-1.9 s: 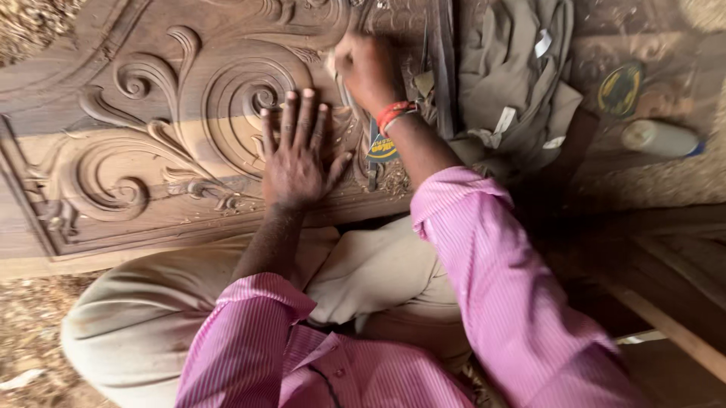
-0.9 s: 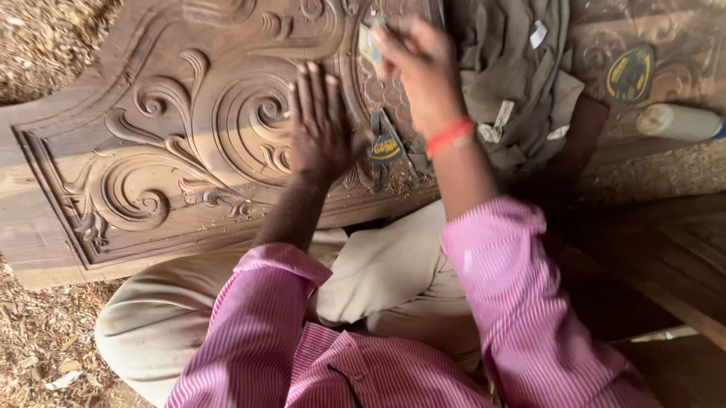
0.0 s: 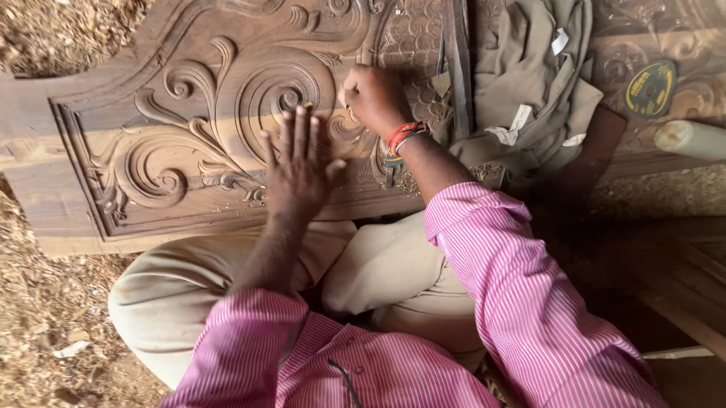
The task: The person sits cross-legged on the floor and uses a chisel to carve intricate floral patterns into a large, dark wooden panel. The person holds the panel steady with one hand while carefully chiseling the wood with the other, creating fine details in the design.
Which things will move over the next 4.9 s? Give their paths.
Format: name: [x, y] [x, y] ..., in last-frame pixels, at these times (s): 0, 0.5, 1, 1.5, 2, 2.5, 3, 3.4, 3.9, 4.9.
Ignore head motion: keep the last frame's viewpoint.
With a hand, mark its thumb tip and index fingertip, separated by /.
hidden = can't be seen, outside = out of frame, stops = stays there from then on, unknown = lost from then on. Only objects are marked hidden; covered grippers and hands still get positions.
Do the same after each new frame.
small abrasive disc fragment: [346, 100] [343, 66] [335, 106] [349, 72] [353, 78] [362, 25] [337, 15] [340, 14] [341, 3] outside
left hand: [354, 165]/[323, 118] [347, 166]/[308, 114] [347, 167]/[306, 112] [348, 168]/[308, 111] [347, 160]/[308, 102] [363, 99]/[332, 47] [351, 78]/[328, 45] [347, 78]/[328, 50] [347, 73]/[321, 32] [347, 69]/[310, 23]
right hand: [350, 83]/[350, 86] [350, 64]/[349, 67] [341, 91]/[345, 91] [351, 69]/[354, 69] [361, 63]/[360, 57] [369, 17]/[368, 12] [341, 13]/[347, 13] [345, 7]/[352, 8] outside outside

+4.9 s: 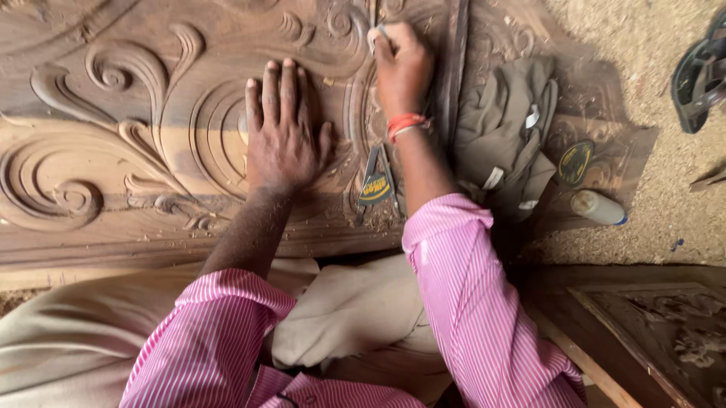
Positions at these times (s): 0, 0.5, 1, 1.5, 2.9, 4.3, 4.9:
small abrasive disc fragment: [375, 37] [370, 43] [375, 24] outside [381, 84] [432, 120] [426, 73]
left hand: [327, 121]/[295, 66] [329, 120]/[301, 62] [328, 120]/[301, 64] [326, 120]/[300, 64] [331, 138]/[298, 75] [314, 279]/[304, 263] [315, 251]/[266, 208]
right hand: [373, 37]/[374, 37] [374, 34]/[378, 34] [374, 26]/[378, 23] outside [377, 100]/[375, 96] [426, 115]/[438, 94] [366, 166]/[379, 149]

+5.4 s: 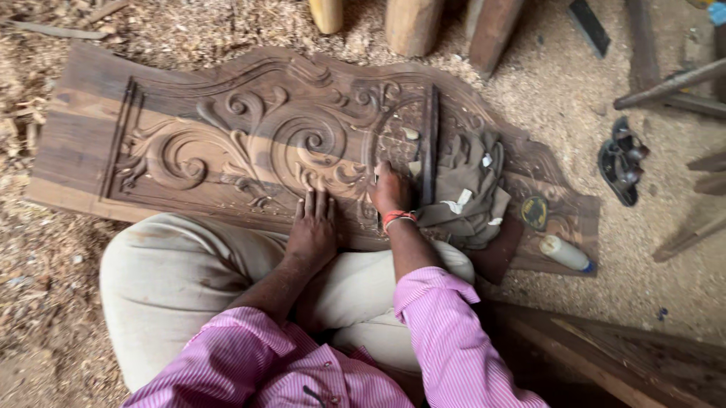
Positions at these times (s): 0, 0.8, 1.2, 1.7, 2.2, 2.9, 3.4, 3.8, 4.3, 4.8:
flat metal chisel blade: hidden [390, 151] [325, 98] [312, 90] [288, 113] [297, 103] [285, 113] [290, 113] [309, 95] [359, 121]
left hand: [341, 233]/[331, 197] [293, 151]/[256, 135] [280, 148]/[251, 135] [284, 149]/[255, 136] stops
right hand: [372, 183]/[380, 172] [369, 153]/[368, 150] [311, 108]/[318, 110] [302, 101]/[299, 100] [290, 117]/[287, 119] [290, 113]/[286, 113] [282, 123]/[285, 123] [293, 123]/[286, 117] [300, 105]/[297, 102] [344, 123]/[344, 117]

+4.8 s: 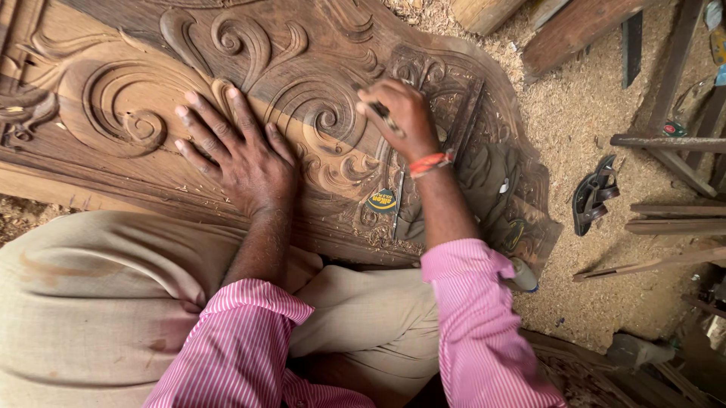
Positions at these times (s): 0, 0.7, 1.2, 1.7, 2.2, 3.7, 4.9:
flat metal chisel blade: [380, 111] [388, 146] [388, 126] [380, 114] [372, 137] [363, 130] [341, 153]
left hand: [269, 121]/[226, 85] [271, 120]/[228, 86] [272, 121]/[227, 86] [270, 120]/[224, 86] [269, 120]/[223, 84] [261, 117]/[213, 80] [262, 119]/[210, 78]
right hand: [357, 105]/[361, 96] [373, 135]/[372, 135] [378, 130]/[377, 131] [375, 127]/[372, 128] [366, 138]/[365, 135] [359, 136]/[359, 136] [348, 156]/[343, 147]

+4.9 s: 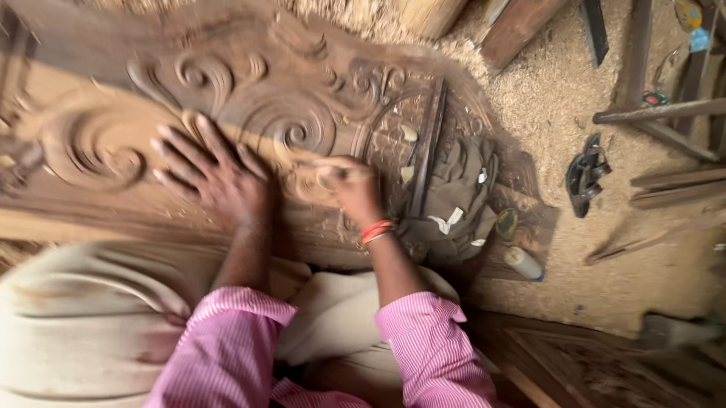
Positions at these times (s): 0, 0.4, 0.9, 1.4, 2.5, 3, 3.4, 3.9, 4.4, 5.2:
flat metal chisel blade: [323, 165] [376, 168] [302, 153] [279, 192] [280, 126] [332, 107] [325, 114] [329, 113] [339, 115] [302, 117]
left hand: [243, 141]/[196, 112] [256, 130]/[195, 98] [298, 172]/[305, 168] [292, 183]/[287, 185] [305, 147]/[303, 138] [331, 107]/[348, 109] [325, 119]/[343, 122] [334, 116]/[349, 119] [342, 116]/[361, 121] [320, 126]/[332, 128]
right hand: [330, 167]/[324, 160] [362, 162]/[355, 154] [308, 180]/[307, 176] [293, 201]/[286, 193] [350, 146]/[342, 135] [379, 123]/[382, 105] [387, 122]/[391, 106] [386, 119]/[391, 106] [371, 127]/[369, 113] [375, 126]/[375, 112]

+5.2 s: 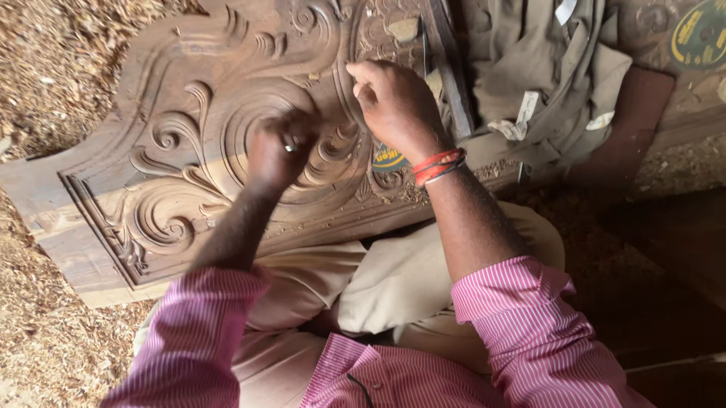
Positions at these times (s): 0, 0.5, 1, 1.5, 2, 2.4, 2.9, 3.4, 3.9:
flat metal chisel blade: [292, 141] [301, 136] [292, 120] [302, 104] [311, 104] [310, 128] [288, 148] [278, 186] [280, 184]
left hand: [317, 129]/[325, 124] [322, 126]/[337, 114] [319, 108]/[327, 105] [322, 93]/[333, 91] [327, 96]/[338, 91] [328, 123]/[340, 115] [320, 139]/[326, 132] [307, 169]/[315, 162] [304, 163]/[310, 155]
right hand: [360, 86]/[352, 68] [356, 86]/[351, 67] [353, 85]/[349, 67] [350, 87]/[346, 69] [355, 91]/[342, 79] stops

